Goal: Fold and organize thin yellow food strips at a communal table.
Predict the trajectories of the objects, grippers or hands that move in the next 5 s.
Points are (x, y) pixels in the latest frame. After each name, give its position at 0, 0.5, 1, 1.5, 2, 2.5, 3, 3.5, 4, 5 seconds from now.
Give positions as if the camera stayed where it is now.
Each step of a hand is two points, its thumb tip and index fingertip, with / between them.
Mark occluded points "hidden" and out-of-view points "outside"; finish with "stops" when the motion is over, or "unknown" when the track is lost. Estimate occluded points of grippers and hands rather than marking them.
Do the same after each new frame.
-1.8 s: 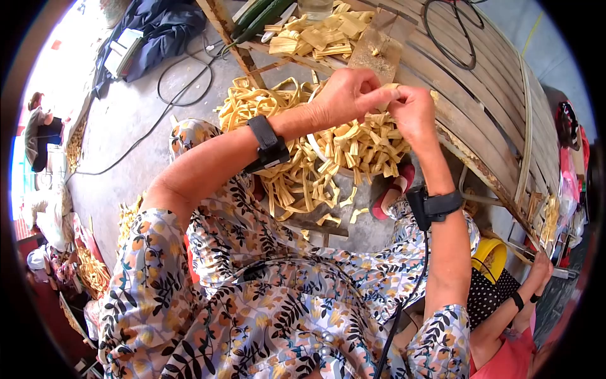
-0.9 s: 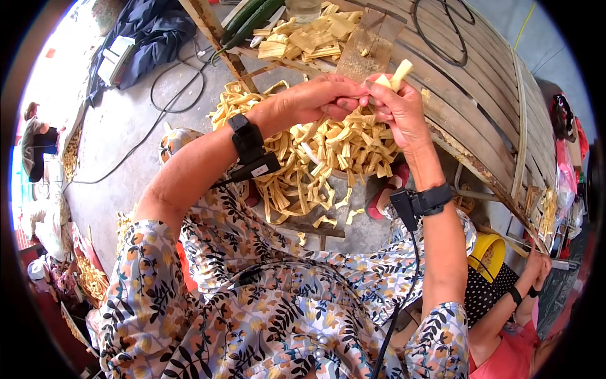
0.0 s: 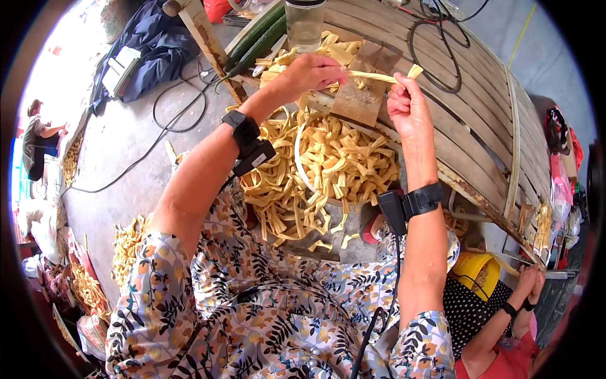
long yellow tofu skin strip: (372, 76) (372, 60) (356, 87) (356, 124) (374, 153) (357, 112) (367, 121) (359, 122) (364, 123) (374, 63)
left hand: (345, 72)/(344, 84) (351, 57)/(348, 64) (345, 96)/(346, 93) (357, 127)/(360, 127) (356, 150)/(366, 143) (355, 119)/(356, 138) (356, 117)/(361, 122) (359, 118)/(348, 118) (349, 120)/(352, 136) (355, 59)/(350, 64)
right hand: (399, 75)/(399, 78) (397, 64)/(397, 69) (373, 114)/(376, 108) (385, 122)/(381, 114) (367, 135)/(367, 146) (380, 126)/(354, 115) (364, 127)/(374, 118) (363, 126)/(363, 125) (376, 116)/(373, 115) (395, 66)/(393, 69)

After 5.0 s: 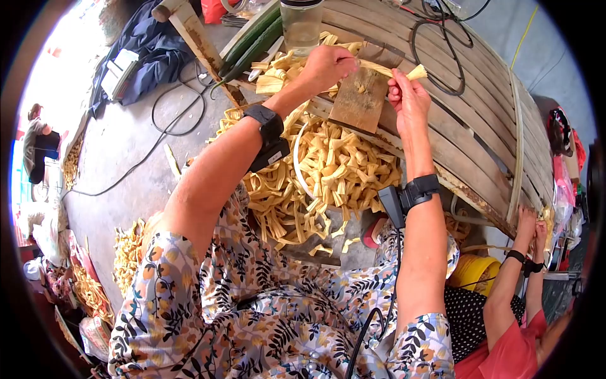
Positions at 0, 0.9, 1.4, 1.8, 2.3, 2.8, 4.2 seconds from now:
long yellow tofu skin strip: (375, 67) (371, 151) (359, 164) (369, 176) (360, 153) (362, 133) (366, 134)
left hand: (355, 63)/(350, 68) (369, 155)/(367, 142) (345, 150)/(352, 147) (354, 135)/(336, 161) (351, 155)/(372, 174) (356, 120)/(355, 125) (351, 135)/(352, 148)
right hand: (397, 70)/(395, 73) (371, 131)/(368, 138) (366, 186)/(358, 183) (363, 212)/(352, 201) (348, 157)/(344, 138) (354, 132)/(354, 137) (379, 125)/(374, 126)

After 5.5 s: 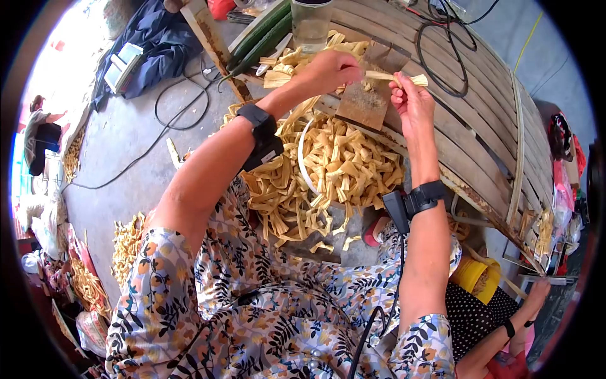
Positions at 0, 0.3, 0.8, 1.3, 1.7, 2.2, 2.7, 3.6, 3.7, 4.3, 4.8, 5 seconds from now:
long yellow tofu skin strip: (377, 76) (387, 62) (366, 61) (373, 125) (380, 132) (432, 138) (364, 141) (364, 138) (368, 136) (373, 127) (365, 126) (364, 109)
left hand: (360, 74)/(356, 77) (373, 59)/(368, 61) (364, 64)/(361, 65) (373, 135)/(370, 126) (358, 128)/(359, 125) (417, 141)/(417, 134) (365, 144)/(363, 160) (362, 132)/(358, 136) (364, 133)/(357, 132) (358, 131)/(360, 146) (354, 124)/(354, 139) (349, 115)/(345, 123)
right hand: (401, 74)/(397, 77) (410, 64)/(406, 67) (406, 81)/(402, 88) (377, 124)/(379, 126) (404, 113)/(399, 111) (439, 118)/(432, 112) (391, 134)/(364, 133) (360, 136)/(360, 140) (360, 137)/(362, 137) (398, 114)/(398, 116) (380, 123)/(377, 121) (397, 101)/(394, 104)

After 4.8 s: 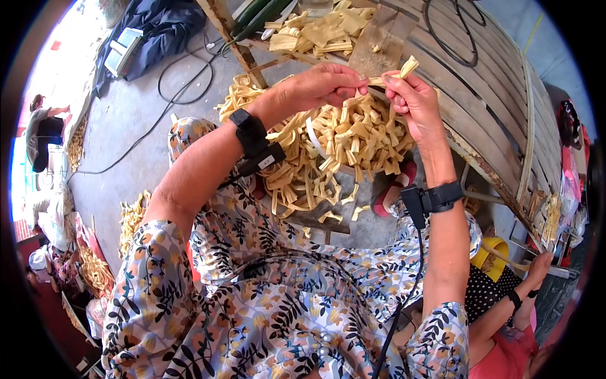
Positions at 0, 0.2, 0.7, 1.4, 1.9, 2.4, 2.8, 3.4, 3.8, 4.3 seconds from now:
long yellow tofu skin strip: (376, 81) (374, 65) (387, 24) (387, 75) (380, 115) (407, 71) (386, 95) (369, 90) (360, 87) (370, 88)
left hand: (364, 79)/(364, 95) (359, 71)/(354, 81) (365, 21)/(364, 28) (369, 74)/(373, 76) (355, 110)/(355, 109) (387, 40)/(383, 37) (371, 92)/(376, 106) (360, 80)/(364, 86) (356, 81)/(356, 81) (360, 92)/(364, 103)
right hand: (391, 79)/(388, 77) (408, 58)/(406, 62) (413, 30)/(410, 34) (412, 76)/(412, 81) (408, 87)/(406, 89) (416, 84)/(408, 82) (379, 107)/(358, 94) (362, 93)/(361, 92) (370, 89)/(366, 84) (380, 87)/(375, 84)

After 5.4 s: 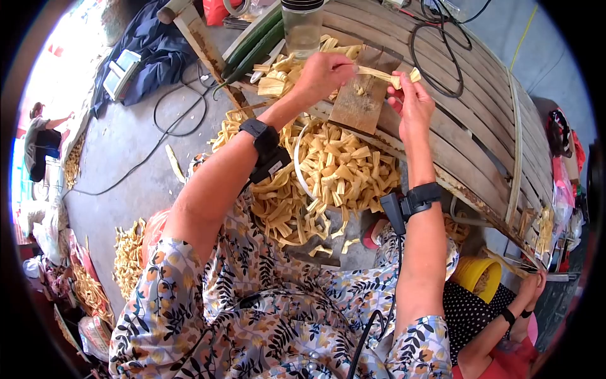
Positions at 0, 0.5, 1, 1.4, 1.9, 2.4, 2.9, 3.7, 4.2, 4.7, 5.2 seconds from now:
long yellow tofu skin strip: (373, 73) (375, 67) (355, 66) (366, 120) (359, 147) (353, 139) (355, 132) (364, 125) (359, 131) (368, 78) (373, 68)
left hand: (356, 70)/(353, 75) (359, 62)/(354, 68) (348, 69)/(348, 74) (361, 125)/(358, 117) (347, 153)/(350, 147) (351, 143)/(357, 162) (344, 119)/(348, 127) (350, 124)/(354, 131) (342, 131)/(346, 145) (349, 76)/(348, 84) (359, 65)/(355, 72)
right hand: (405, 75)/(395, 76) (409, 69)/(402, 68) (404, 88)/(399, 95) (374, 114)/(373, 115) (362, 139)/(359, 141) (368, 142)/(352, 128) (353, 134)/(358, 127) (389, 109)/(390, 114) (376, 118)/(376, 122) (395, 80)/(393, 80) (397, 71)/(396, 71)

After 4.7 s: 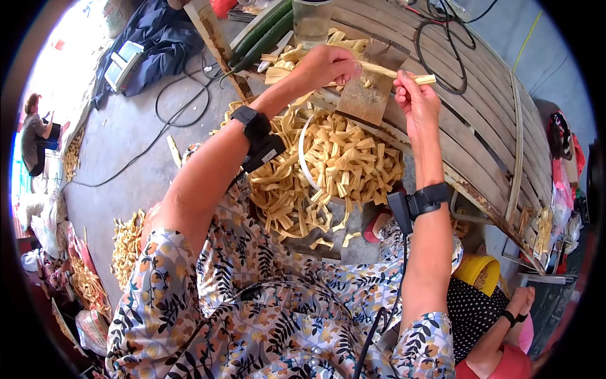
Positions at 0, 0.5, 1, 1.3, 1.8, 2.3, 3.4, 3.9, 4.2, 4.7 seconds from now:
long yellow tofu skin strip: (376, 69) (380, 61) (356, 55) (362, 89) (370, 132) (359, 133) (347, 124) (378, 116) (368, 116) (365, 123)
yellow tofu skin knot: hidden hidden (407, 87) (380, 132) hidden hidden hidden hidden hidden hidden
left hand: (357, 67)/(356, 75) (367, 57)/(363, 64) (350, 60)/(351, 65) (356, 94)/(359, 95) (343, 132)/(344, 132) (351, 131)/(364, 155) (350, 129)/(347, 121) (363, 120)/(371, 131) (367, 127)/(372, 134) (365, 137)/(361, 148)
right hand: (403, 72)/(400, 72) (405, 64)/(403, 65) (403, 81)/(402, 85) (390, 115)/(394, 116) (385, 122)/(383, 124) (356, 132)/(348, 118) (348, 137)/(351, 137) (402, 100)/(400, 103) (378, 110)/(375, 112) (375, 113)/(372, 114)

